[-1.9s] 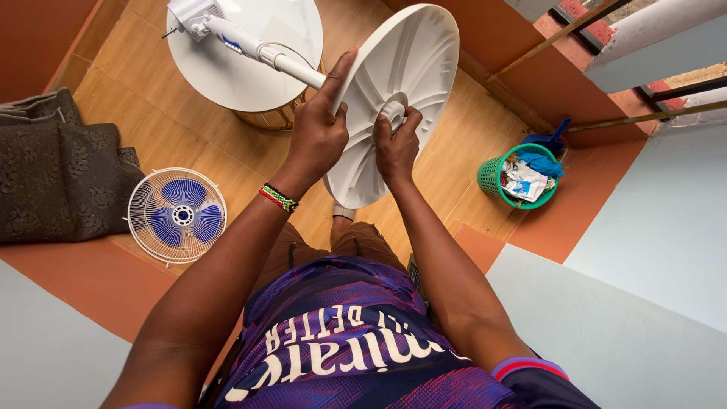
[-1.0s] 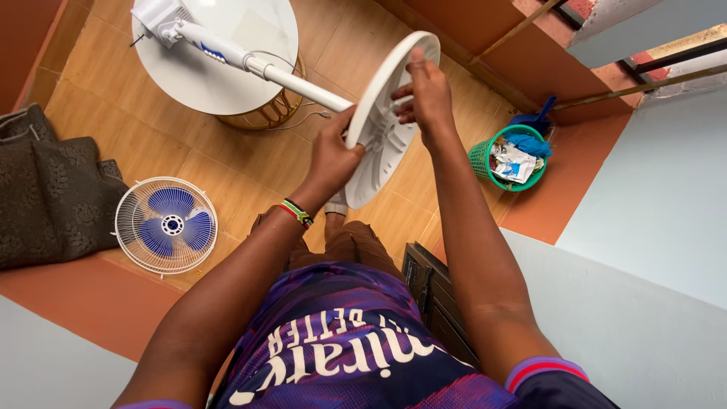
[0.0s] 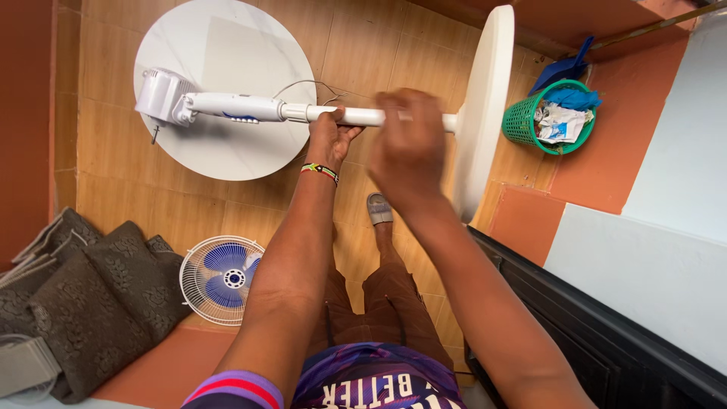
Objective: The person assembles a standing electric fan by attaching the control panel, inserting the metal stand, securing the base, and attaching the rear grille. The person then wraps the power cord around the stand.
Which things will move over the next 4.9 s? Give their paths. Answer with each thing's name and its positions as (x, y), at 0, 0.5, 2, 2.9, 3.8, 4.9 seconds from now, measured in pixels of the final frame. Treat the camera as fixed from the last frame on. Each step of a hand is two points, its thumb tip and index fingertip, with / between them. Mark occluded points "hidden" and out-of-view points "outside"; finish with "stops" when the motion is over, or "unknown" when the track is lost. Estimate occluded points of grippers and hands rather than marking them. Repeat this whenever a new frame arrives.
white standing fan body with round base: (329, 115) (312, 111) outside outside outside outside
white power cord with plug: (312, 83) (312, 83) (258, 227) (124, 286) (123, 238) (175, 248)
left hand: (341, 109)/(340, 106) (308, 112)/(318, 115) (255, 186)/(254, 181) (108, 307)/(102, 281) (114, 255)/(90, 234) (129, 284)/(120, 263)
right hand: (391, 130)/(381, 102) (358, 120)/(358, 112) (99, 327)/(24, 271) outside (40, 282)/(16, 247) (24, 210)/outside

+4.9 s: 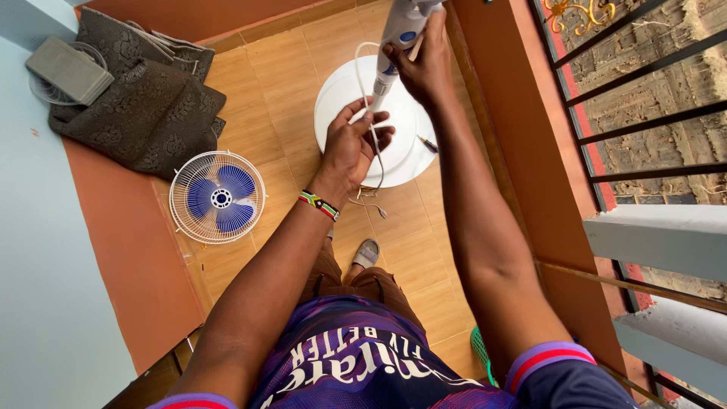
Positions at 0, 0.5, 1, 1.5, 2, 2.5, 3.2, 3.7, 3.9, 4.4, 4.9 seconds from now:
white standing fan body with round base: (383, 82) (403, 130) stops
white power cord with plug: (373, 131) (364, 139) (346, 128) (396, 128) (408, 124) (438, 133) (457, 139) (434, 147) (410, 170) (363, 94) (373, 161)
left hand: (368, 114)/(373, 104) (343, 96)/(361, 111) (328, 78)/(341, 90) (366, 162)/(375, 177) (373, 165)/(390, 168) (393, 170)/(405, 174) (411, 169)/(418, 179) (413, 161)/(423, 178) (388, 166)/(403, 165) (309, 88)/(325, 43) (361, 156)/(375, 165)
right hand: (387, 47)/(420, 10) (369, 122)/(362, 128) (364, 147)/(348, 166) (416, 104)/(387, 104) (420, 121)/(392, 110) (436, 144)/(415, 130) (518, 119)/(482, 112) (462, 124)/(433, 131) (452, 136)/(457, 133) (390, 162)/(392, 160) (370, 174)/(386, 168)

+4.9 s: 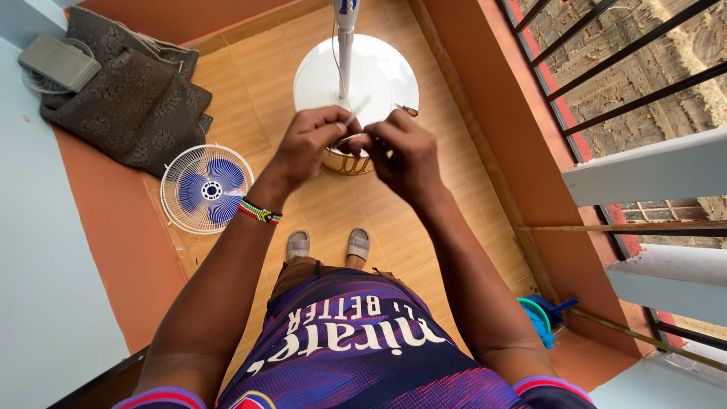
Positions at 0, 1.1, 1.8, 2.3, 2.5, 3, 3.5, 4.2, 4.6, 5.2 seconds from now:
white power cord with plug: (354, 127) (310, 60) (350, 119) (347, 137) (353, 139) (352, 124) (341, 100) (354, 116) (355, 112) (367, 93)
left hand: (343, 125)/(358, 133) (235, 46)/(256, 60) (341, 128)/(348, 132) (312, 94)/(345, 123) (329, 100)/(340, 117) (324, 102)/(340, 130) (304, 51)/(315, 74) (329, 80)/(356, 97) (355, 114)/(346, 99) (340, 70)/(352, 96)
right hand: (352, 138)/(368, 133) (382, 134)/(380, 125) (353, 106)/(372, 90) (361, 96)/(363, 121) (366, 104)/(364, 122) (388, 94)/(376, 116) (366, 102)/(357, 122) (390, 85)/(379, 109) (394, 79)/(385, 105) (398, 72)/(388, 95)

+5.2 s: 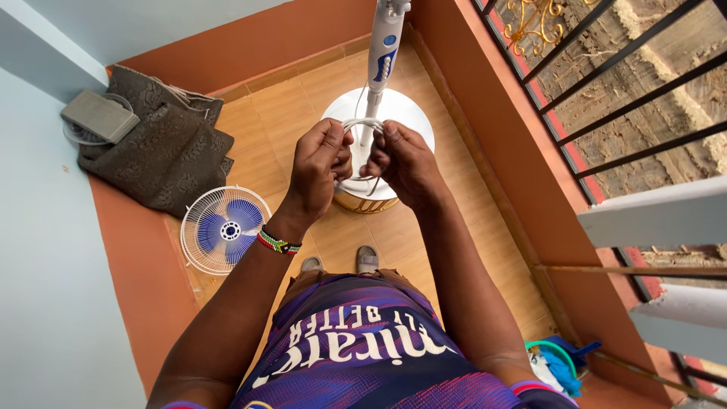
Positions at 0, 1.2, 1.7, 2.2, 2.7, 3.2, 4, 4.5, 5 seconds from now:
white power cord with plug: (361, 142) (363, 174) (352, 159) (351, 155) (339, 157) (338, 157) (342, 153) (357, 168) (351, 171)
left hand: (336, 123)/(347, 145) (343, 138)/(354, 158) (335, 135)/(346, 147) (307, 133)/(318, 143) (314, 132)/(315, 134) (310, 129)/(314, 133) (326, 166)/(325, 154) (349, 182)/(342, 178) (343, 178)/(346, 181)
right hand: (389, 123)/(381, 143) (363, 138)/(364, 137) (373, 131)/(367, 146) (374, 133)/(370, 151) (363, 139)/(357, 153) (359, 142)/(354, 157) (367, 131)/(361, 147) (364, 138)/(366, 158) (366, 163)/(370, 150)

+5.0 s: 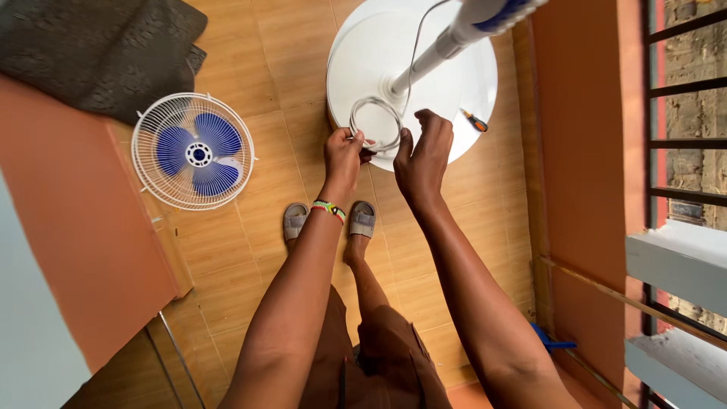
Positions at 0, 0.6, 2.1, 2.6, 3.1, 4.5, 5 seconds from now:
white power cord with plug: (375, 123) (366, 123) hidden hidden outside (356, 115) (350, 120)
small black twist tie: hidden hidden outside hidden outside (367, 126) (377, 116)
left hand: (361, 131)/(364, 135) (361, 131)/(350, 139) outside unknown
right hand: (405, 132)/(417, 116) (376, 153)/(372, 130) outside unknown

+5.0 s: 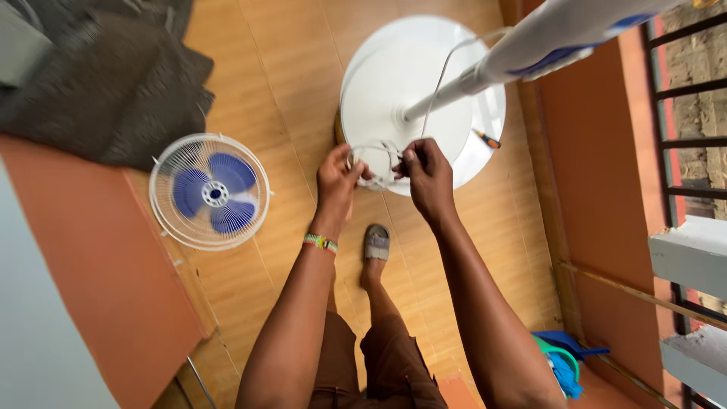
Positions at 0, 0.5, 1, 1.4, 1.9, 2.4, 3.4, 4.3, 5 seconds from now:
white power cord with plug: (375, 164) (416, 287) outside (416, 306) (514, 316) (518, 283) (530, 291) (516, 284) (514, 304)
small black twist tie: (402, 161) (497, 245) (658, 311) (532, 277) hidden hidden (565, 229) (533, 249) (530, 275)
left hand: (361, 165)/(353, 150) (381, 222)/(396, 261) outside (283, 251)/(367, 307) (554, 230)/(524, 269) (550, 285)/(554, 311) (521, 293)/(494, 286) (523, 286)/(515, 262) (525, 279)/(515, 281)
right hand: (408, 148)/(406, 151) (514, 234)/(509, 237) (664, 338)/(653, 329) (552, 281)/(552, 280) (549, 296)/(597, 299) (517, 218)/(500, 219) (566, 239)/(570, 236) (528, 258)/(532, 253) (542, 288)/(543, 292)

